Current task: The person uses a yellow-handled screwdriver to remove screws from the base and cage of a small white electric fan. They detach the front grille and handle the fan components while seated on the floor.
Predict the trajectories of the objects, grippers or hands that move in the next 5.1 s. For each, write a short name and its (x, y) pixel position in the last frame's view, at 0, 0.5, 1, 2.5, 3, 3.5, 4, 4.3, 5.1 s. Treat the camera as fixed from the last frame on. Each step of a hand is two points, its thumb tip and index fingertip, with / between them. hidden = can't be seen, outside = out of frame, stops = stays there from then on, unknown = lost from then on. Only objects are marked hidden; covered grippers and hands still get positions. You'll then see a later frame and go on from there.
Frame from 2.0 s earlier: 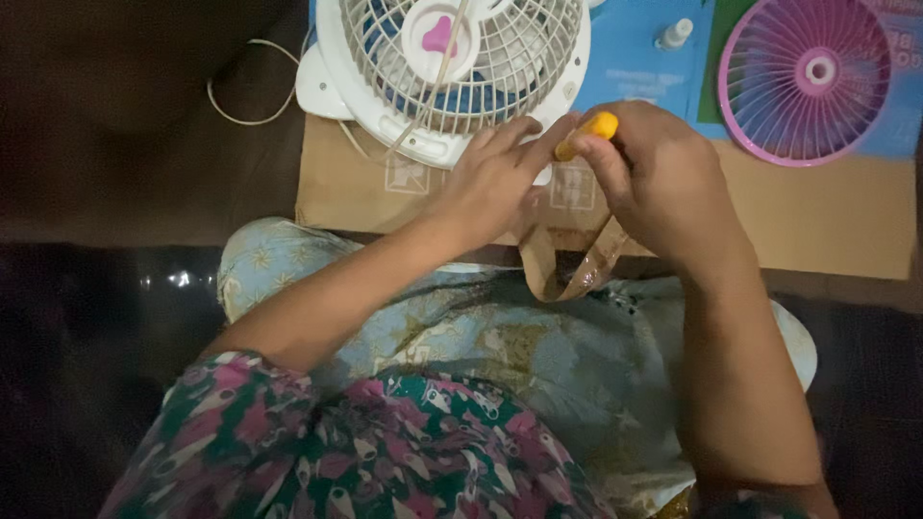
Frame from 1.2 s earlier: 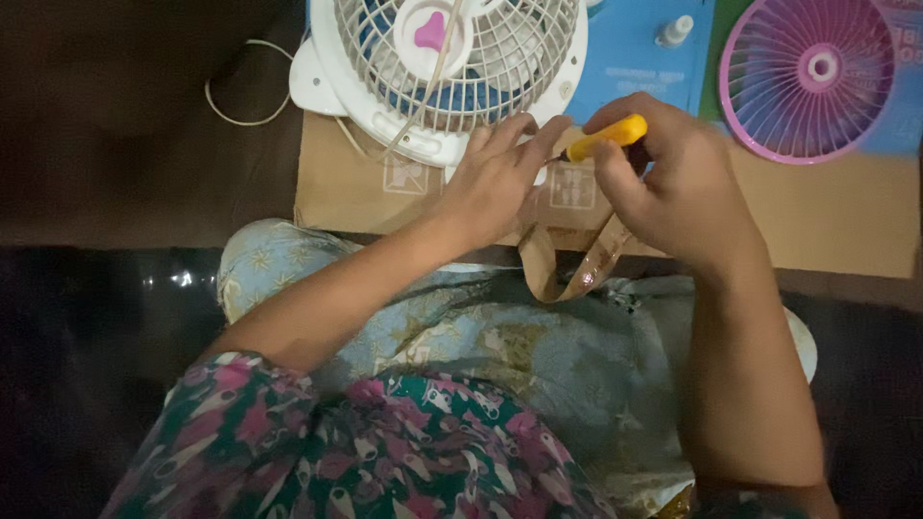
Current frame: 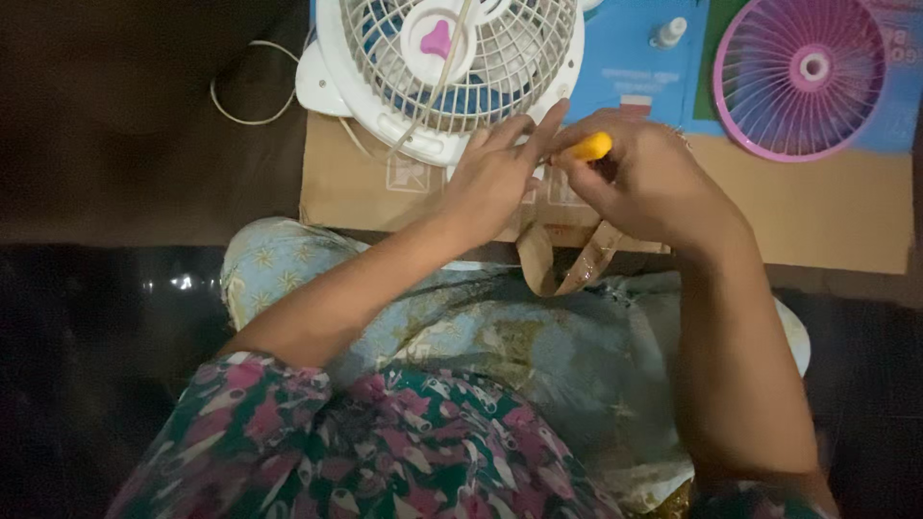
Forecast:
yellow-handled screwdriver: (580, 150) (587, 147) hidden (580, 148) (593, 132) (588, 140) (584, 148) (590, 147) (574, 151)
left hand: (533, 173)/(561, 102) (530, 183)/(562, 101) (547, 187)/(561, 127) (582, 161)/(585, 124) (587, 159)/(584, 126) (562, 167)/(565, 146) (539, 181)/(557, 117) (536, 173)/(551, 145) (536, 176)/(551, 150)
right hand: (564, 169)/(560, 152) (581, 109)/(585, 116) (628, 49)/(595, 143) (628, 31)/(582, 115) (656, 59)/(602, 110) (606, 57)/(572, 112) (649, 36)/(595, 108) (700, 37)/(622, 123) (621, 61)/(577, 127)

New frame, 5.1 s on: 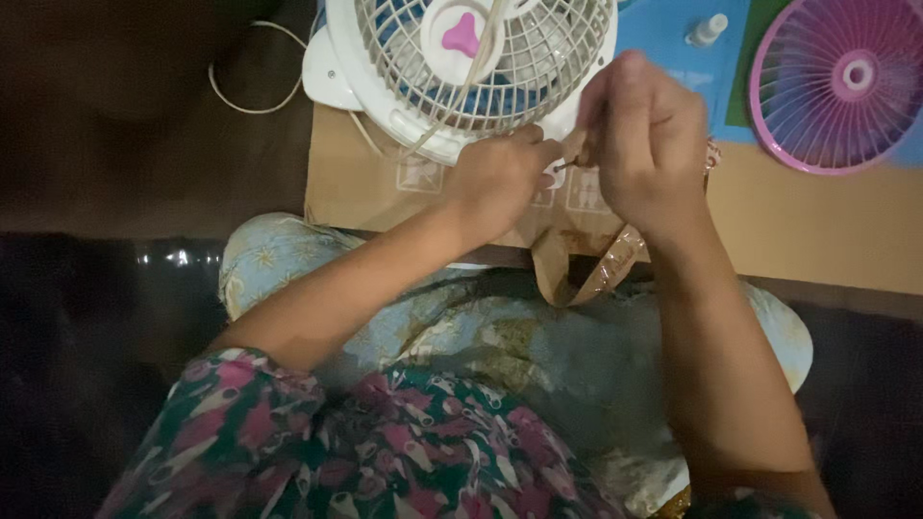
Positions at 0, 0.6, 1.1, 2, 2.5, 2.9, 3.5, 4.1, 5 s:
left hand: (542, 177)/(558, 151) (544, 174)/(553, 164) (544, 176)/(558, 158) (548, 177)/(555, 157) (543, 190)/(578, 149) (565, 162)/(567, 155) (571, 163)/(585, 149) (585, 174)/(594, 148) (588, 171)/(569, 144)
right hand: (635, 63)/(587, 130) (605, 170)/(606, 164) (579, 139)/(601, 125) (680, 48)/(627, 104) (599, 83)/(617, 156) (596, 74)/(587, 130) (599, 51)/(602, 140) (643, 41)/(625, 142) (661, 51)/(631, 138)

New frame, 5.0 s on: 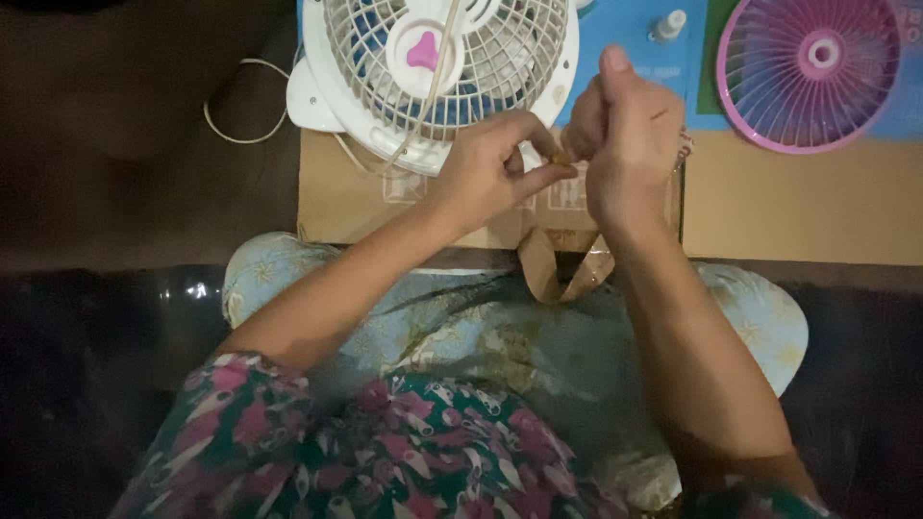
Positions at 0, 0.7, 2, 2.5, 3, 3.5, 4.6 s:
yellow-handled screwdriver: (568, 156) (578, 153) (583, 169) (585, 159) (564, 170) (570, 166) (574, 171)
left hand: (569, 175)/(549, 150) (569, 174)/(551, 154) (529, 193)/(567, 122) (527, 183)/(561, 125) (558, 198)/(589, 141) (572, 180)/(585, 152) (565, 190)/(561, 167)
right hand: (623, 57)/(604, 141) (630, 82)/(590, 136) (701, 102)/(651, 197) (642, 88)/(639, 66) (587, 142)/(600, 19) (621, 83)/(591, 148) (628, 121)/(598, 162)

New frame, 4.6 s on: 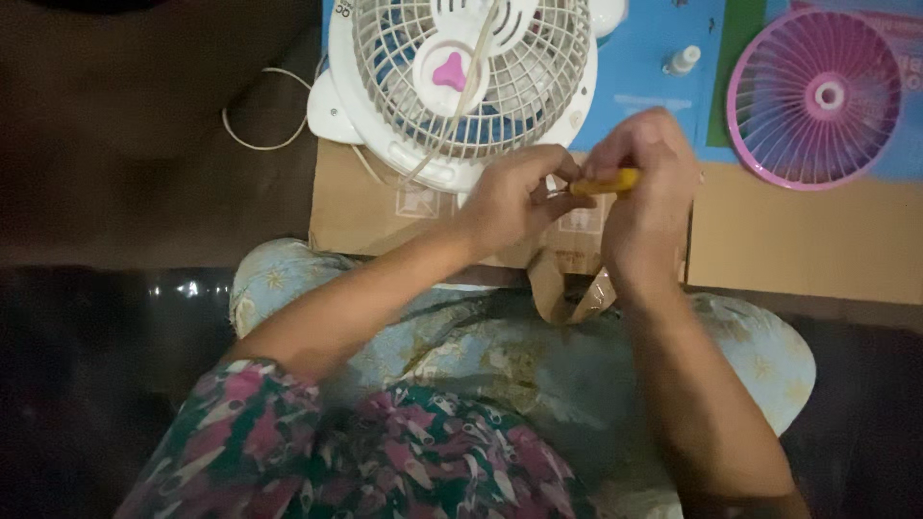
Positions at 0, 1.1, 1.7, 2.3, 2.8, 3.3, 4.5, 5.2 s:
yellow-handled screwdriver: (594, 185) hidden (557, 196) hidden hidden hidden hidden (645, 236)
small white electric fan: (463, 72) (463, 72) (463, 72) (463, 72) (463, 72) (463, 72) (463, 72) (485, 81)
left hand: (581, 202)/(578, 179) (567, 204)/(598, 187) (555, 206)/(580, 193) (563, 188)/(571, 177) (576, 205)/(574, 160) (497, 271)/(480, 251) (519, 163)/(494, 174) (457, 75)/outside
right hand: (653, 138)/(619, 176) (594, 139)/(597, 191) (601, 146)/(610, 200) (584, 107)/(588, 170) (601, 111)/(592, 179) (603, 166)/(619, 157) (612, 111)/(615, 95) (603, 130)/(587, 165)

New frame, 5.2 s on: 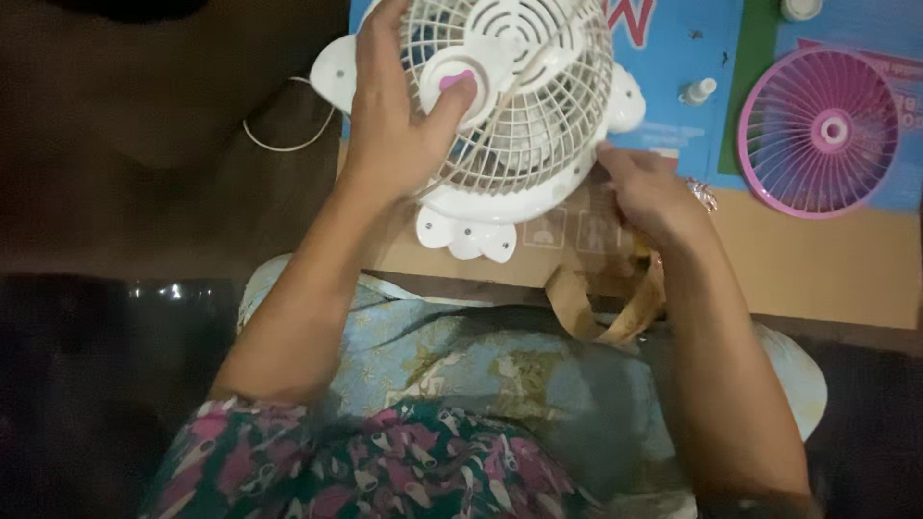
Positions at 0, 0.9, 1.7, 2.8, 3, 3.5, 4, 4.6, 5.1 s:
yellow-handled screwdriver: (643, 248) hidden (669, 190) (594, 199) (608, 195) (644, 186) (622, 191) (611, 195) (630, 195)
small white electric fan: (487, 94) (508, 95) (509, 81) stops
left hand: (460, 86)/(402, 7) (455, 114)/(385, 36) (486, 146)/(473, 116) (556, 231)/(569, 180) (576, 235)/(574, 206) (564, 229)/(582, 180) (564, 231)/(584, 167) stops
right hand: (603, 143)/(586, 176) (667, 111)/(637, 135) (833, 109)/(759, 186) (684, 128)/(647, 221) (624, 137)/(593, 205) (787, 100)/(706, 145) (722, 112)/(657, 166) (702, 117)/(647, 185) (777, 117)/(695, 185)

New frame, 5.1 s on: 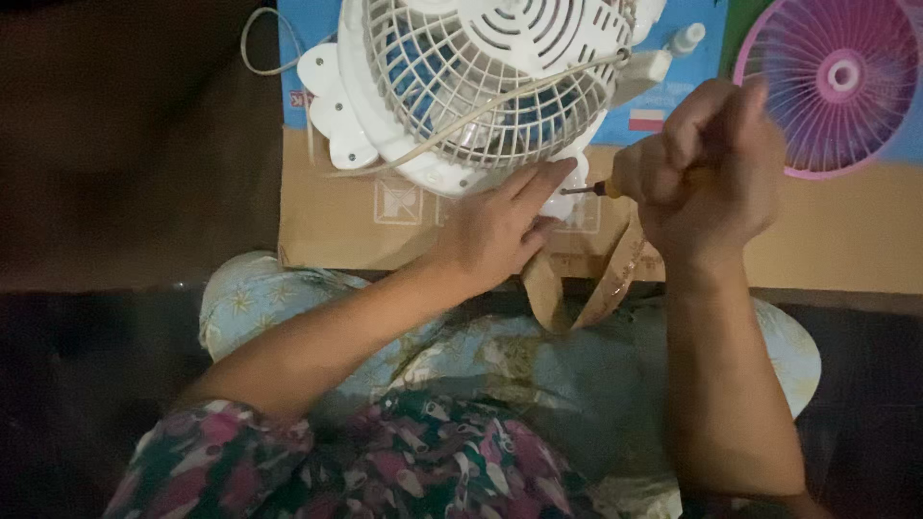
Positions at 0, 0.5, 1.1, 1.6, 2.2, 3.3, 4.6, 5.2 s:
yellow-handled screwdriver: (620, 186) (608, 186) (598, 187) (590, 188) (599, 195) hidden hidden (597, 181)
left hand: (547, 226)/(566, 157) (548, 224)/(570, 157) (573, 201)/(587, 188) (586, 203)/(594, 174) (587, 208)/(604, 184) (590, 231)/(590, 205) (590, 210)/(605, 183) (588, 218)/(584, 164)
right hand: (778, 96)/(689, 172) (728, 100)/(651, 174) (633, 87)/(598, 155) (666, 100)/(629, 162) (650, 125)/(616, 168) (616, 143)/(600, 210) (630, 126)/(624, 191) (701, 117)/(648, 182)

